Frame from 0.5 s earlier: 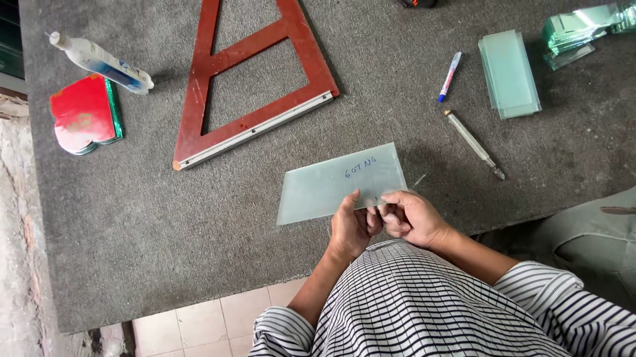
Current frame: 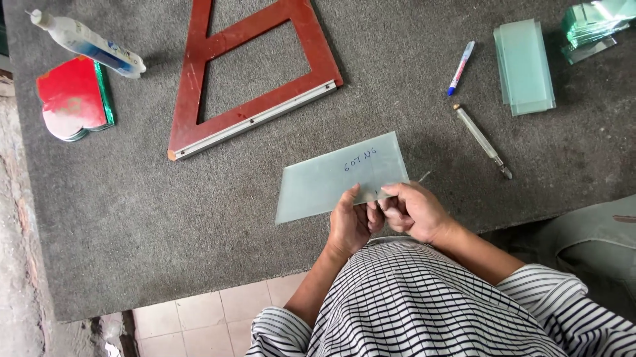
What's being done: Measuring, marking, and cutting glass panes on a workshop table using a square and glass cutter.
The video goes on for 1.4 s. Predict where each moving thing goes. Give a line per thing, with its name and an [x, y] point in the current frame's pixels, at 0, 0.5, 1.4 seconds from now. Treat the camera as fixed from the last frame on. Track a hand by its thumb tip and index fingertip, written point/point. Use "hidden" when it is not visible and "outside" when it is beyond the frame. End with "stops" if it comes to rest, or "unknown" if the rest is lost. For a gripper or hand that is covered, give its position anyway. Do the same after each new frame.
narrow tapered glass offcut: [391, 166] [503, 86] [345, 189]
left hand: [354, 183]/[373, 207] [362, 186]/[381, 207] [306, 237]/[306, 244]
right hand: [384, 183]/[381, 205] [477, 125]/[477, 140] [368, 201]/[389, 200]

